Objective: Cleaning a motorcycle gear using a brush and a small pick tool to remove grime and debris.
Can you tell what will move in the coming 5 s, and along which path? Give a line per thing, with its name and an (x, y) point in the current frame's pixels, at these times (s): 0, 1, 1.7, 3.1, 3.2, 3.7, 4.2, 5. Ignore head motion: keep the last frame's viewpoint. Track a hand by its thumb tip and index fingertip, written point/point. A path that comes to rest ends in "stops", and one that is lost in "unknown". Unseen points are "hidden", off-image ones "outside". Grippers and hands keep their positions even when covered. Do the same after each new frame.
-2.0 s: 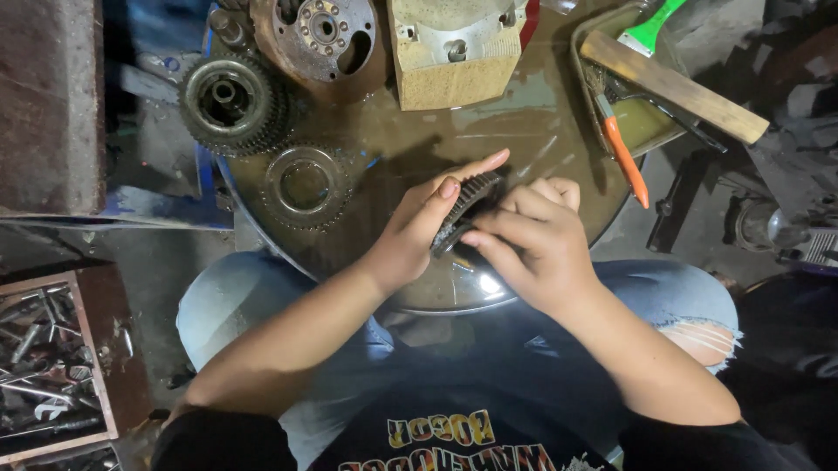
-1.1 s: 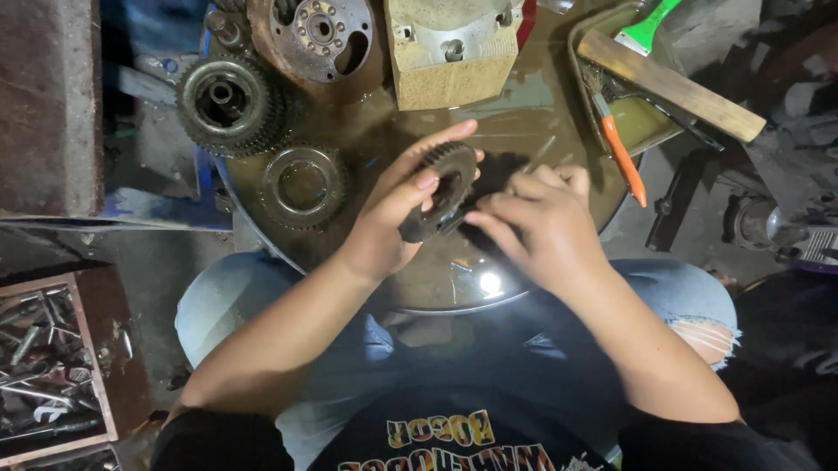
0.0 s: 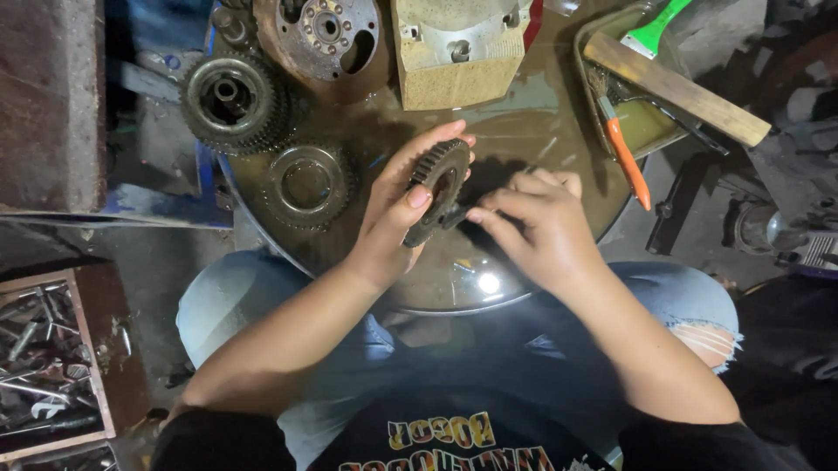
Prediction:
dark metal ring gear: (439, 186) (434, 198) (418, 184) (458, 196) (460, 197) (461, 192) (463, 197) (446, 187)
small black cleaning brush: (475, 208) (467, 223) (521, 184) (500, 194) (505, 192) (491, 208) (509, 187) (492, 202)
left hand: (426, 194)/(460, 124) (397, 207)/(459, 128) (383, 188)/(434, 111) (447, 181)/(489, 142) (450, 183)/(491, 145) (448, 178)/(491, 144) (459, 180)/(497, 148) (436, 168)/(473, 128)
right hand: (470, 218)/(482, 216) (464, 235)/(453, 235) (527, 194)/(508, 194) (497, 203)/(492, 202) (504, 199)/(500, 200) (493, 220)/(489, 218) (511, 199)/(509, 194) (493, 213)/(498, 212)

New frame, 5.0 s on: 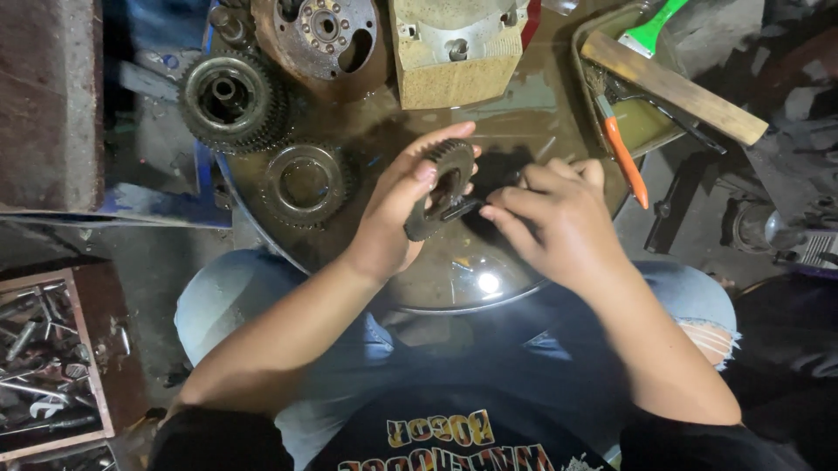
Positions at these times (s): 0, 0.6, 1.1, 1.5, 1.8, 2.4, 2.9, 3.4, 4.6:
dark metal ring gear: (441, 187) (435, 185) (441, 187) (459, 186) (453, 186) (452, 180) (458, 182) (454, 185) (438, 187)
small black cleaning brush: (487, 201) (472, 212) (491, 197) (498, 198) (492, 195) (510, 186) (481, 205) (498, 189) (508, 180)
left hand: (430, 168)/(467, 128) (411, 158)/(459, 118) (429, 163)/(465, 129) (465, 184)/(486, 154) (460, 182)/(480, 155) (462, 194)/(486, 169) (460, 199)/(486, 171) (453, 191)/(485, 163) (420, 182)/(463, 132)
right hand: (489, 212)/(494, 212) (474, 225)/(479, 220) (492, 206)/(500, 205) (497, 198)/(512, 197) (498, 198)/(506, 199) (522, 171)/(529, 173) (500, 207)/(491, 192) (508, 190)/(509, 182) (503, 186)/(497, 190)

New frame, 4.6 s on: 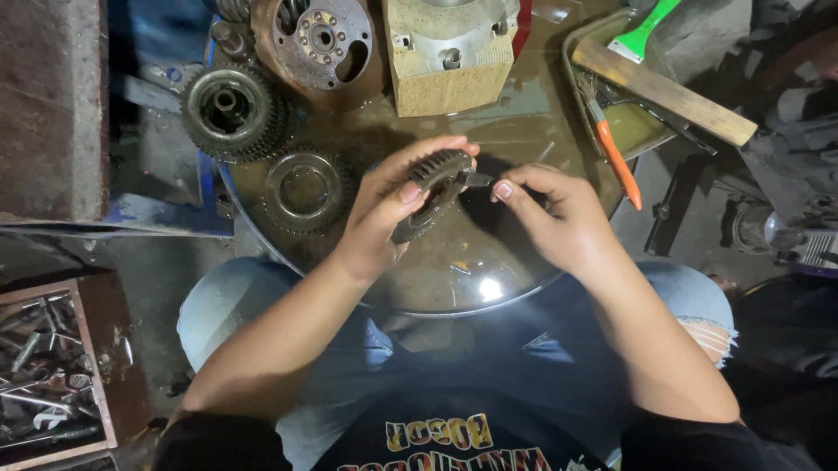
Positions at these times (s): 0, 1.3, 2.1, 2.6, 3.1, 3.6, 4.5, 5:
dark metal ring gear: (435, 192) (423, 185) (424, 190) (422, 198) (425, 200) (402, 183) (416, 180) (435, 195)
small black cleaning brush: (504, 184) (479, 204) (456, 227) (474, 211) (501, 195) (474, 220) (467, 222) (467, 228)
left hand: (417, 187)/(459, 138) (393, 158)/(443, 121) (392, 170)/(443, 125) (381, 191)/(446, 131) (387, 194)/(451, 136) (354, 181)/(420, 118) (411, 171)/(435, 115) (411, 173)/(457, 135)
right hand: (499, 190)/(494, 195) (480, 215)/(483, 213) (457, 237)/(457, 239) (483, 216)/(461, 209) (509, 196)/(484, 181) (480, 228)/(456, 210) (471, 236)/(470, 225) (474, 240)/(476, 235)

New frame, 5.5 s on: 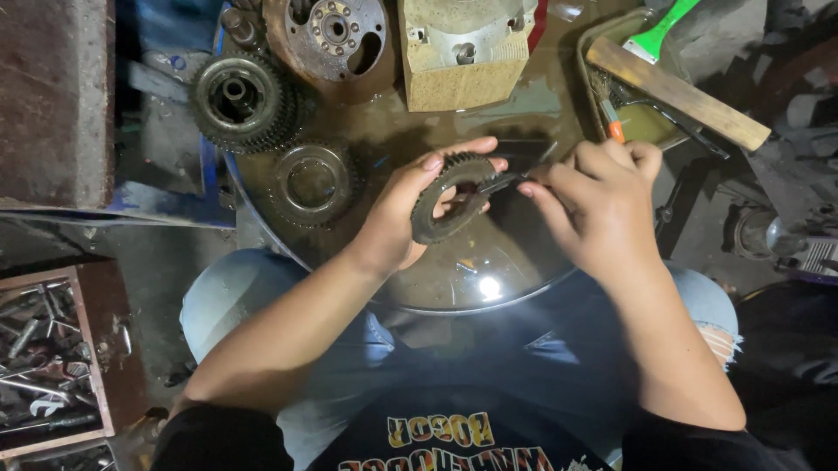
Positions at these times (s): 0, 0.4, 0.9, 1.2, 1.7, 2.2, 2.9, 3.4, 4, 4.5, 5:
dark metal ring gear: (453, 198) (470, 211) (463, 211) (463, 210) (467, 204) (462, 202) (465, 203) (428, 178) stops
small black cleaning brush: (519, 179) (478, 220) (472, 223) (488, 205) (471, 219) (468, 220) (497, 191) (465, 206) (491, 185) stops
left hand: (436, 159)/(487, 144) (471, 187)/(513, 175) (462, 183)/(510, 173) (461, 176)/(508, 162) (457, 178)/(501, 159) (451, 174)/(496, 153) (460, 177)/(502, 158) (415, 156)/(449, 108) (406, 160)/(449, 111) stops
right hand: (524, 186)/(539, 181) (484, 226)/(496, 227) (472, 232)/(482, 228) (491, 213)/(504, 215) (473, 223)/(480, 229) (471, 225)/(476, 229) (499, 201)/(507, 203) (469, 214)/(475, 219) (490, 191)/(495, 197) (497, 185)/(502, 191) (492, 190)/(499, 195)

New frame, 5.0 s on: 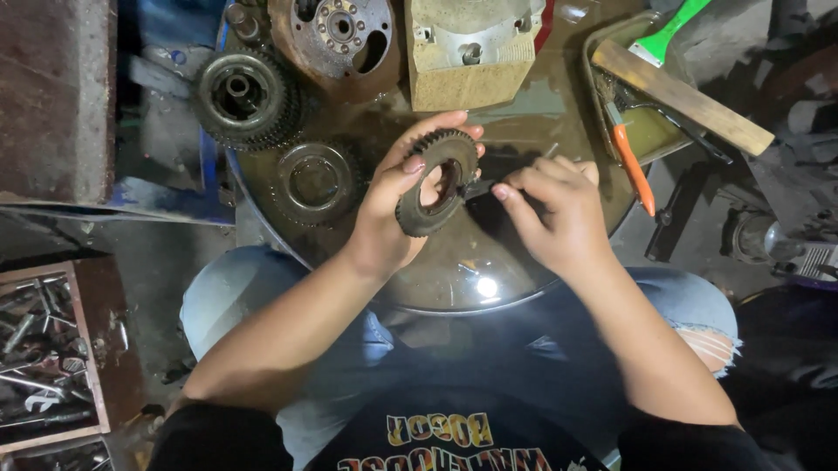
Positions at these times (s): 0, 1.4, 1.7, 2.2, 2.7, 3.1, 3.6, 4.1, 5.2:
dark metal ring gear: (437, 182) (471, 209) (471, 207) (473, 210) (471, 209) (469, 208) (453, 197) (444, 191) (442, 194)
small black cleaning brush: (499, 184) (485, 211) (516, 180) (511, 184) (506, 188) (512, 180) (458, 234) (458, 231) (461, 228)
left hand: (418, 161)/(461, 115) (472, 182)/(509, 159) (470, 186)/(506, 162) (469, 187)/(509, 164) (468, 184)/(509, 162) (466, 185)/(505, 160) (446, 170)/(484, 140) (430, 174)/(471, 120) (406, 167)/(463, 132)
right hand: (498, 191)/(505, 195) (492, 220)/(500, 220) (518, 192)/(526, 189) (512, 198)/(523, 195) (507, 199)/(515, 198) (516, 189)/(525, 188) (460, 240)/(475, 245) stops

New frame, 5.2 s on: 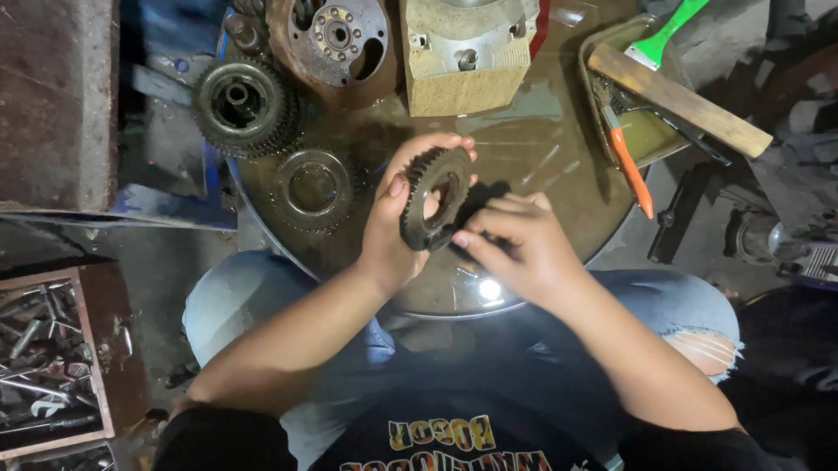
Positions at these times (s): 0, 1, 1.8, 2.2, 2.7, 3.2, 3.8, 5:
dark metal ring gear: (436, 198) (466, 207) (470, 212) (470, 213) (468, 214) (468, 212) (474, 216) (473, 218)
small black cleaning brush: (457, 232) (473, 222) (500, 196) (510, 187) (501, 197) (508, 187) (499, 200) (483, 216)
left hand: (400, 172)/(457, 137) (428, 178)/(494, 167) (454, 188)/(504, 167) (454, 183)/(504, 166) (451, 178)/(507, 167) (450, 177)/(502, 166) (472, 187)/(508, 165) (482, 200)/(512, 175)
right hand: (457, 239)/(467, 247) (475, 228)/(485, 234) (505, 209)/(517, 208) (512, 200)/(527, 196) (504, 208)/(518, 211) (509, 201)/(524, 199) (501, 211)/(518, 213) (492, 222)/(506, 218)

